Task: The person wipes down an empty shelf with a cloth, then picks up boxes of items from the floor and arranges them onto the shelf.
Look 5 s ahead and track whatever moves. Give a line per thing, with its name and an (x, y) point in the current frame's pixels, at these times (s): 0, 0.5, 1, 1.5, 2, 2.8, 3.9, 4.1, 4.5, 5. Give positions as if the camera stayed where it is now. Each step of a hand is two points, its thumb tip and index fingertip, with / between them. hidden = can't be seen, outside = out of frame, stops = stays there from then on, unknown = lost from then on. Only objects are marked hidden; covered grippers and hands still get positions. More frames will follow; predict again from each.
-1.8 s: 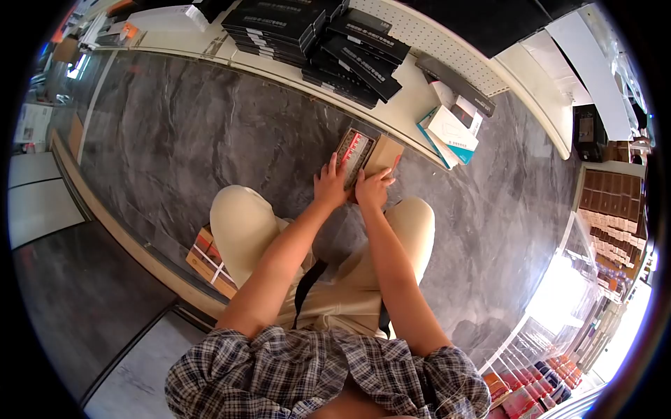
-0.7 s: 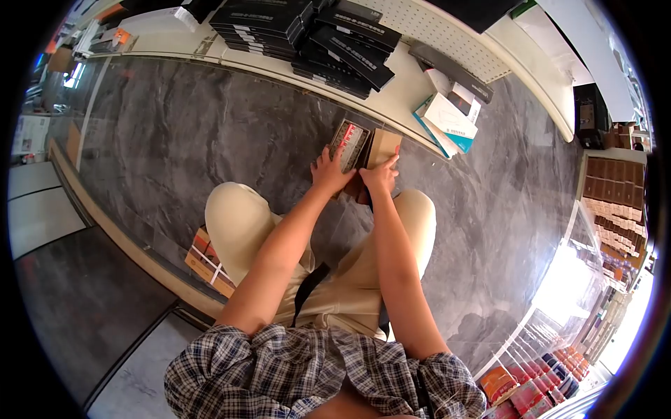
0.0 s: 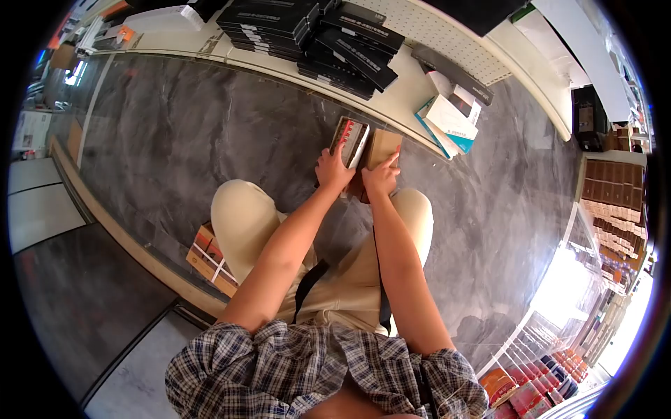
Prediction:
closed brown carton with red label: (381, 157) (422, 168) hidden hidden hidden hidden hidden hidden hidden hidden
blue cloth: hidden (398, 263) hidden hidden hidden hidden hidden hidden hidden (574, 362)
left hand: (351, 169)/(341, 144) (356, 191)/(331, 126) unknown
right hand: (364, 172)/(400, 156) (390, 187)/(466, 159) unknown

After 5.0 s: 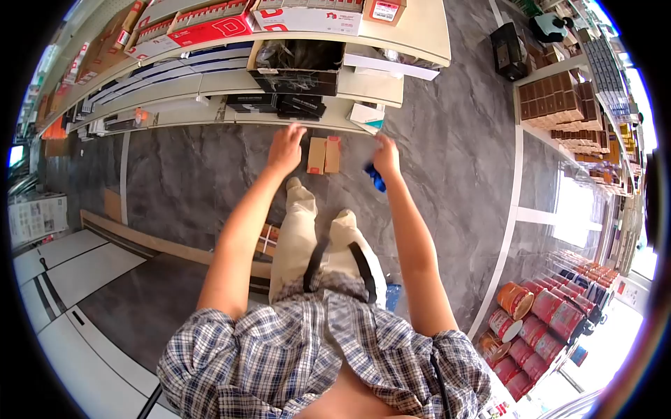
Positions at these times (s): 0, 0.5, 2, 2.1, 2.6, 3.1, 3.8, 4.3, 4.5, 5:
closed brown carton with red label: (317, 155) (317, 155) (316, 153) (317, 153) (327, 146) (361, 125) outside outside outside outside
closed brown carton with red label: (333, 155) (333, 155) (336, 150) (336, 149) (369, 141) (450, 115) (428, 28) (429, 2) outside (447, 8)
blue cloth: (375, 177) (348, 191) hidden hidden (369, 188) (468, 179) (487, 49) (468, 56) (460, 59) (436, 69)
left hand: (296, 144)/(304, 129) (312, 172)/(311, 160) (323, 164)/(311, 150) (324, 164)/(312, 150) (334, 165)/(320, 138) (354, 163)/(348, 112) (335, 4)/outside outside outside outside
right hand: (380, 146)/(377, 136) (342, 167)/(348, 164) (332, 157)/(341, 148) (332, 156)/(340, 149) (359, 156)/(375, 140) (448, 150)/(482, 116) (447, 25)/(430, 8) (431, 37)/(432, 13) (435, 22)/(449, 4) (424, 18)/(450, 1)

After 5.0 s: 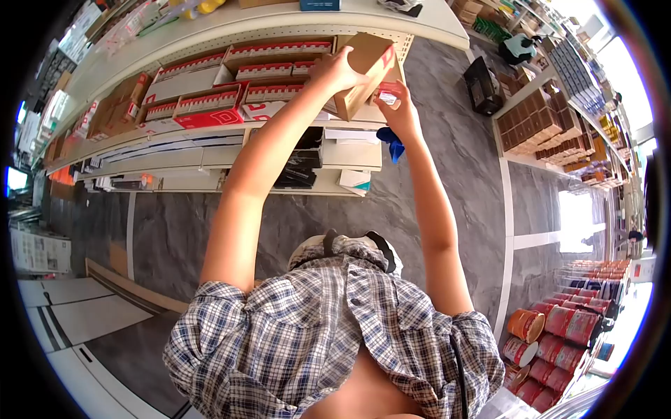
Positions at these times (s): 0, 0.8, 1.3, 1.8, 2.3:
closed brown carton with red label: (362, 72) (353, 58) stops
closed brown carton with red label: (392, 88) (385, 68) stops
blue cloth: (391, 144) (388, 118) (381, 121) (363, 178) (361, 193)
left hand: (363, 83)/(346, 48) (346, 78)/(331, 53) (339, 75)/(329, 51) (362, 180)/(365, 164) (352, 193)/(352, 182)
right hand: (377, 99)/(397, 77) (370, 82)/(377, 59) (365, 83)/(376, 62) (379, 148)/(375, 146) (359, 190)/(372, 175)

